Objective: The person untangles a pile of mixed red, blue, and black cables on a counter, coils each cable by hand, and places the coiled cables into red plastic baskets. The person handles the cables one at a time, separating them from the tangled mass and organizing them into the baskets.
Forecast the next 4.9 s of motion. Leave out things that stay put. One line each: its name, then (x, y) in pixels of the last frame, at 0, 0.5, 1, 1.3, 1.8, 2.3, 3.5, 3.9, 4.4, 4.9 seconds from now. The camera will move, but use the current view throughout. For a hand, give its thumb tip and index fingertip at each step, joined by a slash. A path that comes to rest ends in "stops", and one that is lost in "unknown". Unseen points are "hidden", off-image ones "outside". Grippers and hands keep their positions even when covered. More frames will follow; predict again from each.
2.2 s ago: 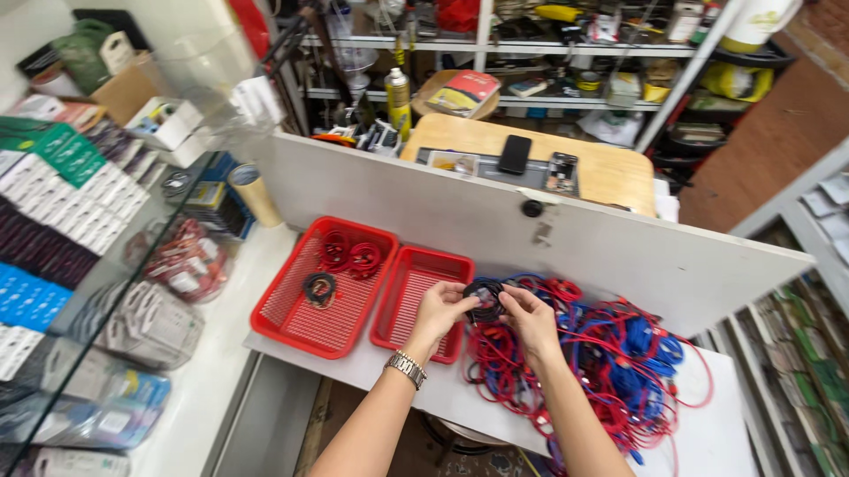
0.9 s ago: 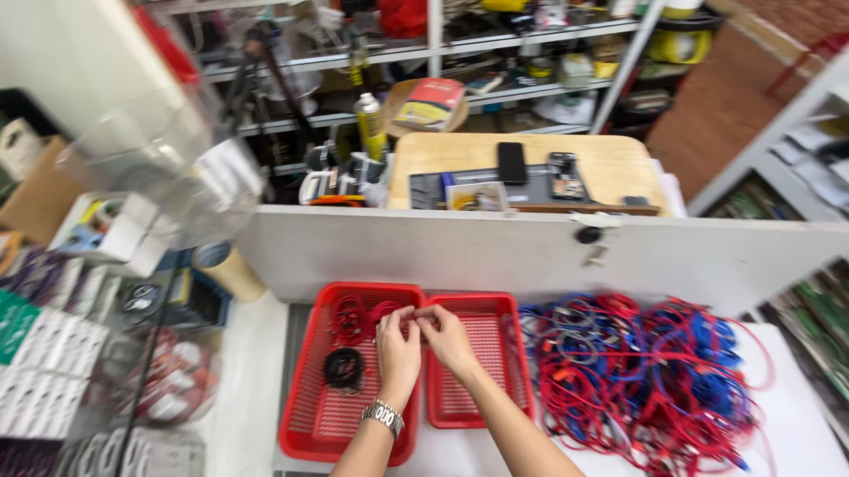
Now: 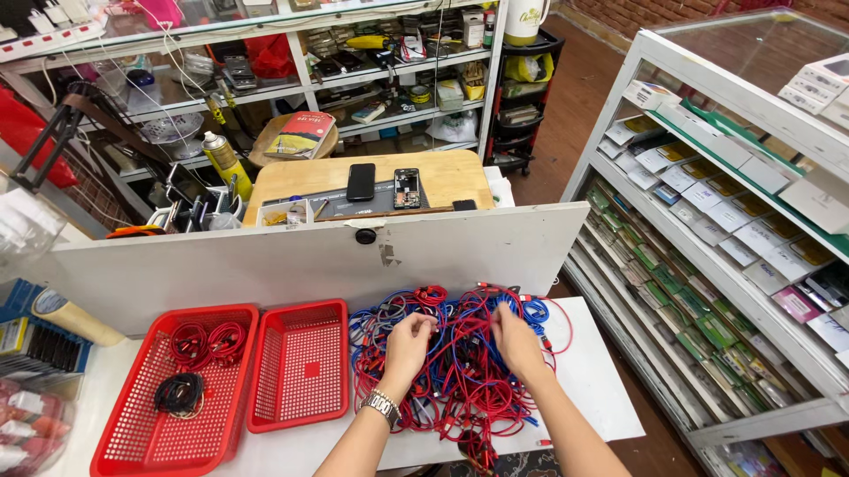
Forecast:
red charging cable: (467, 307) (455, 285) (440, 258) (484, 259) (476, 332) (519, 331) (457, 316) (469, 306) (486, 272) (489, 342)
left hand: (427, 321)/(432, 320) (437, 309)/(448, 324) (435, 292)/(441, 276) (438, 326)/(443, 335) (464, 337)/(469, 336) (435, 309)/(431, 317) (433, 286)/(446, 302) (414, 273)/(409, 294) (415, 281)/(423, 296) (454, 309)/(461, 323)
right hand: (490, 325)/(496, 318) (488, 285)/(493, 277) (473, 266)/(465, 286) (530, 252)/(514, 259) (477, 344)/(472, 337) (610, 356)/(605, 350) (499, 316)/(488, 321) (519, 333)/(523, 339) (568, 331)/(572, 340) (540, 374)/(543, 368)

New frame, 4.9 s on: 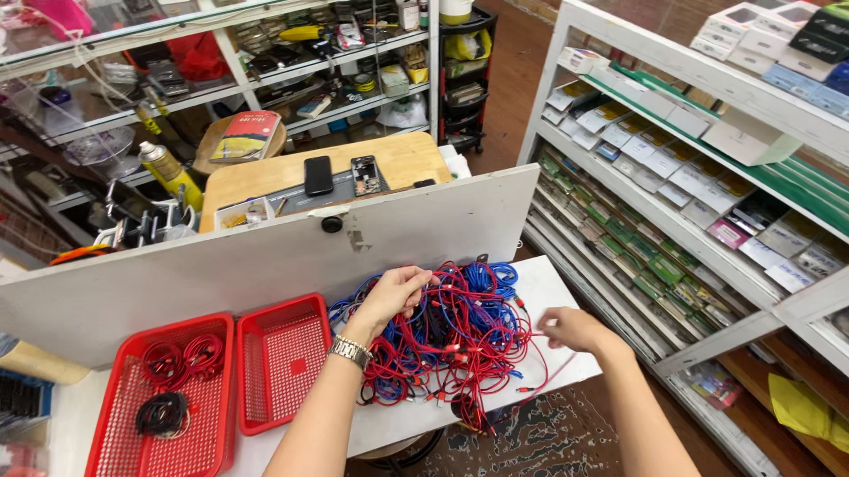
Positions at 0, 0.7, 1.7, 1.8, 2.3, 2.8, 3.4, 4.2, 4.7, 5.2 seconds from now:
red charging cable: (471, 302) (417, 276) (385, 282) (414, 310) (405, 291) (392, 258) (394, 263) (401, 285) (422, 308) (452, 311)
left hand: (434, 274)/(442, 287) (398, 270)/(417, 274) (400, 281)/(405, 293) (418, 297)/(423, 331) (413, 281)/(411, 302) (410, 251)/(413, 267) (415, 262)/(414, 278) (407, 278)/(411, 291) (433, 300)/(442, 312) (445, 316)/(452, 301)
right hand: (520, 325)/(523, 321) (455, 279)/(447, 283) (437, 329)/(433, 339) (467, 275)/(462, 281) (448, 321)/(443, 330) (437, 333)/(429, 346) (428, 344)/(419, 349) (414, 322)/(411, 312) (434, 313)/(422, 301) (452, 305)/(447, 299)

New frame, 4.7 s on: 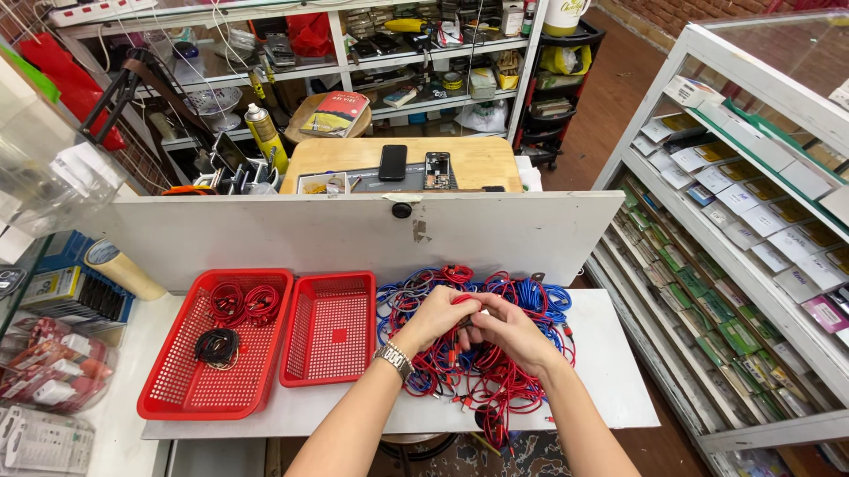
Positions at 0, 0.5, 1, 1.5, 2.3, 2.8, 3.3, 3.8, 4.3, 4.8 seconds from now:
red charging cable: (464, 307) (493, 317) (470, 311) (398, 304) (275, 289) (233, 295) (225, 302) stops
red charging cable: hidden hidden hidden hidden hidden hidden hidden hidden (531, 244) (501, 228)
left hand: (477, 303)/(483, 316) (485, 321)/(494, 308) (470, 313)/(468, 312) (395, 300)/(399, 309) (250, 293)/(255, 280) (223, 306)/(219, 301) (274, 270)/(276, 263) (408, 278)/(415, 276) (459, 304)/(458, 286) (462, 234)/(455, 267)
right hand: (475, 315)/(465, 300) (494, 312)/(490, 305) (478, 308)/(476, 296) (406, 300)/(408, 285) (294, 288)/(296, 279) (244, 287)/(245, 280) (283, 266)/(284, 262) (473, 293)/(472, 280) (545, 231)/(552, 229) (535, 290)/(542, 271)

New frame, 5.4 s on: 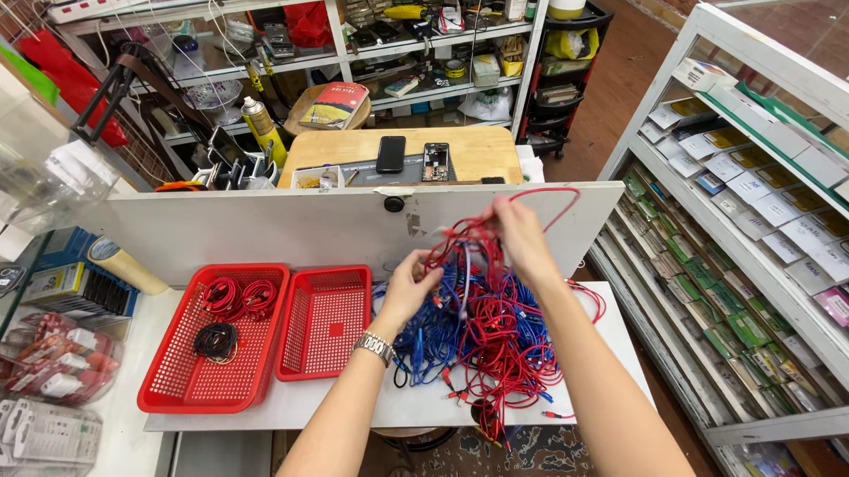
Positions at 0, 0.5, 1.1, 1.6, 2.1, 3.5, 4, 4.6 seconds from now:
red charging cable: (531, 199) (543, 235) stops
blue charging cable: hidden (466, 311) (454, 250) (466, 230) (456, 259) (590, 279) (531, 255) (506, 287)
left hand: (441, 274)/(437, 258) (451, 326)/(447, 308) (433, 249)/(433, 249) (458, 223)/(466, 229) (454, 267)/(452, 250) (467, 337)/(455, 345) (517, 267)/(518, 261) (473, 297)/(471, 273)
right hand: (503, 206)/(489, 219) (514, 289)/(525, 282) (560, 244)/(547, 251) (448, 303)/(449, 275) (466, 276)/(461, 263) (604, 275)/(601, 275) (562, 268)/(570, 263) (532, 289)/(527, 290)

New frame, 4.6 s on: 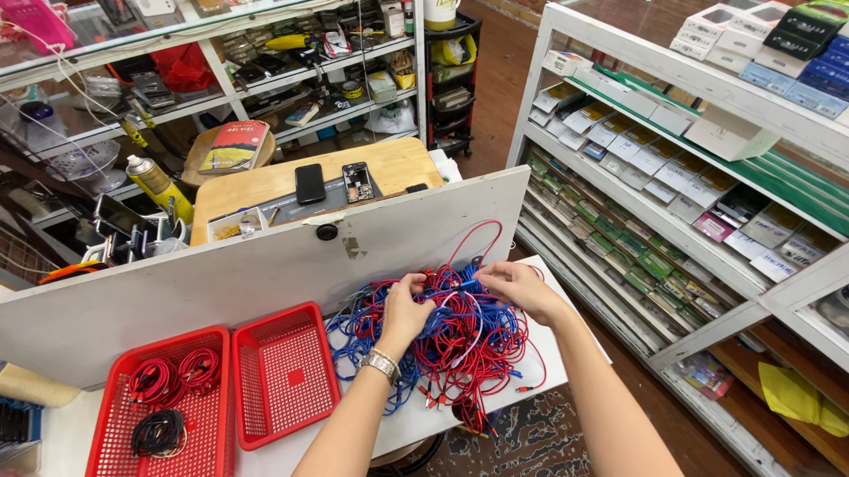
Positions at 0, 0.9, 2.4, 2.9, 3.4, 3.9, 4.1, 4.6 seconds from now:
blue charging cable: (458, 286) (406, 283) (381, 269) (394, 271) (395, 279) (417, 292) (428, 299) (435, 290)
left hand: (430, 304)/(422, 281) (408, 277)/(427, 307) (346, 273)/(360, 271) (397, 266)/(412, 256) (409, 295)/(385, 260) (424, 307)/(431, 290) (421, 311)/(434, 307) (395, 289)/(390, 307)
right hand: (482, 282)/(478, 284) (418, 290)/(420, 255) (412, 239)/(404, 248) (471, 307)/(466, 286) (433, 294)/(429, 289) (453, 279)/(445, 282) (453, 279)/(444, 285) (518, 274)/(520, 279)

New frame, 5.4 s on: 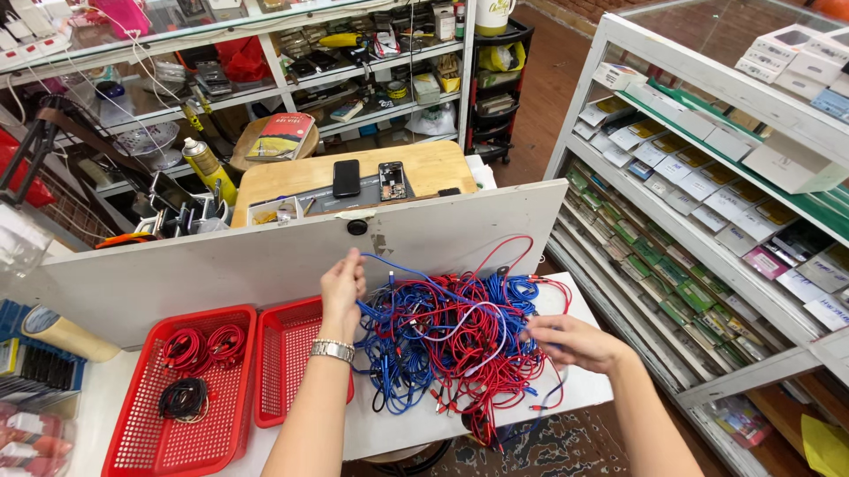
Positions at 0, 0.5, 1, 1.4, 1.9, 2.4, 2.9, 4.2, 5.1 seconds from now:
blue charging cable: (431, 282) (415, 289) (487, 303) (447, 283) (421, 273) (421, 267) (453, 269) (417, 277) (448, 283)
left hand: (352, 252)/(361, 263) (316, 258)/(324, 267) (429, 368)/(424, 374) (347, 270)/(352, 272) (372, 252)/(377, 249) (336, 252)/(339, 248) (407, 295)/(417, 312) (431, 280)/(435, 286) (439, 262)/(445, 288)
right hand: (532, 332)/(526, 343) (546, 321)/(548, 337) (529, 255)/(519, 258) (571, 305)/(574, 314) (485, 308)/(485, 322) (525, 306)/(527, 299) (511, 244)/(504, 249) (456, 320)/(450, 337) (477, 300)/(465, 307)

